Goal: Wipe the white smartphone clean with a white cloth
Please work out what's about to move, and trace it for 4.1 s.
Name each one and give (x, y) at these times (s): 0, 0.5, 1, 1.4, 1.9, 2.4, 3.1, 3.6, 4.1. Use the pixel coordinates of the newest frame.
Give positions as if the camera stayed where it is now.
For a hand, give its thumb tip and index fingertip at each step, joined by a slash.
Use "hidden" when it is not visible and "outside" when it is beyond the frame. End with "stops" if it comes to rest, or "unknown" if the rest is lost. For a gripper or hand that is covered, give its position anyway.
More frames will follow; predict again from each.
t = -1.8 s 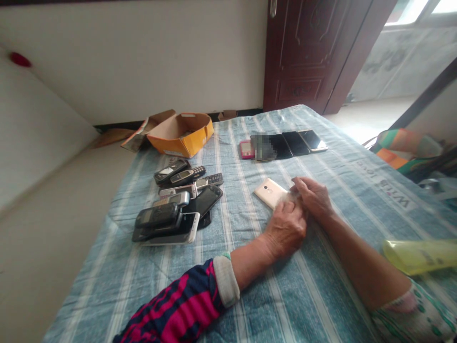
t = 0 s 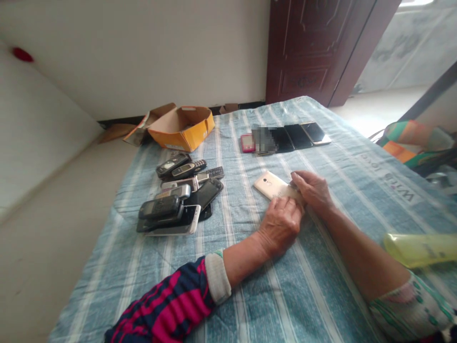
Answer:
left hand: (299, 218)/(300, 209) (307, 208)/(305, 200) (287, 223)/(289, 212) (262, 191)/(262, 187) (271, 171)/(268, 175) (268, 173)/(265, 175) (258, 187)/(257, 187) (264, 194)/(265, 197) unknown
right hand: (292, 175)/(289, 178) (293, 173)/(291, 181) (291, 176)/(288, 178) (276, 194)/(278, 182) (270, 200)/(274, 181) (270, 199)/(276, 181) (271, 198)/(277, 181) (272, 196)/(277, 180) (280, 202)/(277, 182)

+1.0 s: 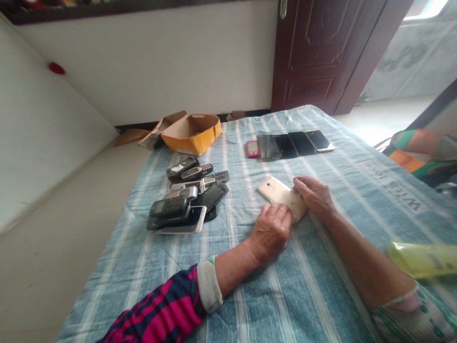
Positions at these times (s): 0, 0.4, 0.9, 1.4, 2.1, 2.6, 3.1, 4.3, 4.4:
white smartphone: (282, 198) (280, 196) (277, 195) (277, 193) (277, 191) (277, 191) (276, 191) (276, 183) (276, 183)
left hand: (289, 226)/(291, 216) (266, 194)/(266, 191) (275, 175)/(272, 179) (272, 178)/(268, 180) (262, 191)/(261, 191) (267, 197)/(268, 201) unknown
right hand: (294, 181)/(291, 183) (279, 198)/(281, 186) (273, 204)/(278, 186) (273, 202)/(280, 185) (274, 202)/(281, 186) (275, 200)/(280, 184) (283, 206)/(280, 186) (282, 202)/(272, 187) (279, 203)/(271, 188)

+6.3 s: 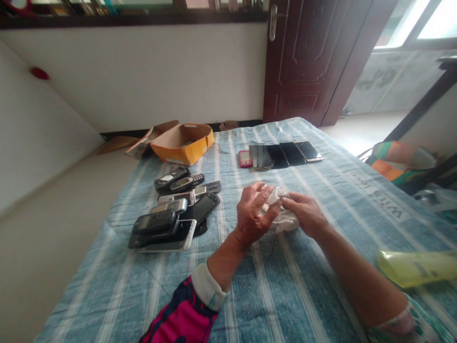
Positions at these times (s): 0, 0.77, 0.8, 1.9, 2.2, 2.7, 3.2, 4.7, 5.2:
white cloth: (280, 210) (287, 212) (287, 212) (271, 202) (268, 198) (269, 203) (282, 212) (281, 197) (271, 195)
left hand: (277, 203)/(273, 188) (286, 211)/(286, 204) (285, 210)/(285, 204) (251, 182)/(257, 187) (244, 179)/(252, 183) (249, 180)/(259, 182) (271, 197)/(275, 205) (272, 199)/(276, 191) (262, 192)/(259, 191)
right hand: (280, 199)/(278, 203) (289, 189)/(285, 199) (289, 189)/(285, 199) (296, 190)/(298, 201) (297, 186)/(300, 198) (286, 204)/(282, 198) (294, 210)/(289, 203) (296, 200)/(286, 199) (288, 195)/(287, 195)

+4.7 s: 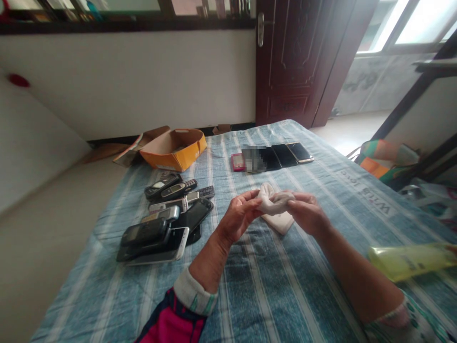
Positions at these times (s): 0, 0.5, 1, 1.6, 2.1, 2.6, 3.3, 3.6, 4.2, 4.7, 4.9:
white cloth: (274, 200) (265, 198) (265, 201) (270, 208) (269, 206) (272, 203) (272, 205) (277, 197) (271, 203) (271, 212) (272, 213)
left hand: (265, 202)/(269, 194) (256, 196)/(253, 194) (264, 197)/(263, 196) (272, 202)/(268, 197) (268, 203)/(264, 197) (268, 203)/(270, 201) (270, 206)/(275, 202) (269, 203)/(266, 198) (273, 211)/(272, 204) (267, 204)/(269, 206) (268, 205)/(269, 207)
right hand: (288, 203)/(279, 202) (281, 198)/(280, 197) (274, 204)/(270, 192) (273, 204)/(272, 207) (277, 205)/(275, 205) (280, 199)/(279, 200) (281, 200)/(275, 200) (287, 191)/(285, 191) (277, 201)/(275, 202) (274, 206)/(269, 209) (274, 207)/(272, 212)

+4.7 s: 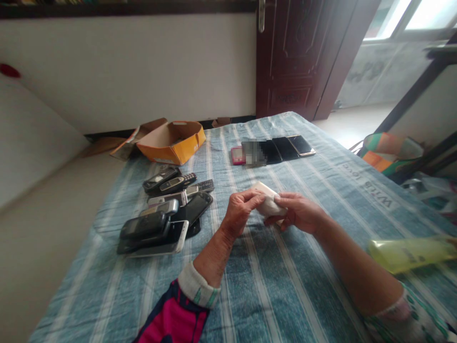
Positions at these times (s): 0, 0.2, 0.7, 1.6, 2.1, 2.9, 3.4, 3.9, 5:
white smartphone: (271, 200) (271, 200) (271, 200) (262, 204) (264, 206) (253, 202) (260, 204) (258, 204) (255, 213)
white cloth: (270, 206) (271, 206) (272, 198) (273, 202) (253, 191) (260, 196) (252, 191) (267, 213) (254, 188)
left hand: (266, 197)/(268, 200) (267, 198)/(269, 201) (255, 192)/(255, 192) (251, 196)/(255, 192) (246, 193)/(250, 186) (246, 194)/(251, 187) (245, 192)/(251, 186) (244, 192)/(251, 186) (248, 192)/(253, 188)
right hand: (273, 199)/(268, 203) (274, 201)/(271, 206) (278, 200)/(271, 194) (277, 208)/(272, 209) (255, 196)/(254, 198) (263, 203)/(261, 200) (253, 193)/(253, 193) (275, 218)/(265, 215) (256, 189)/(253, 190)

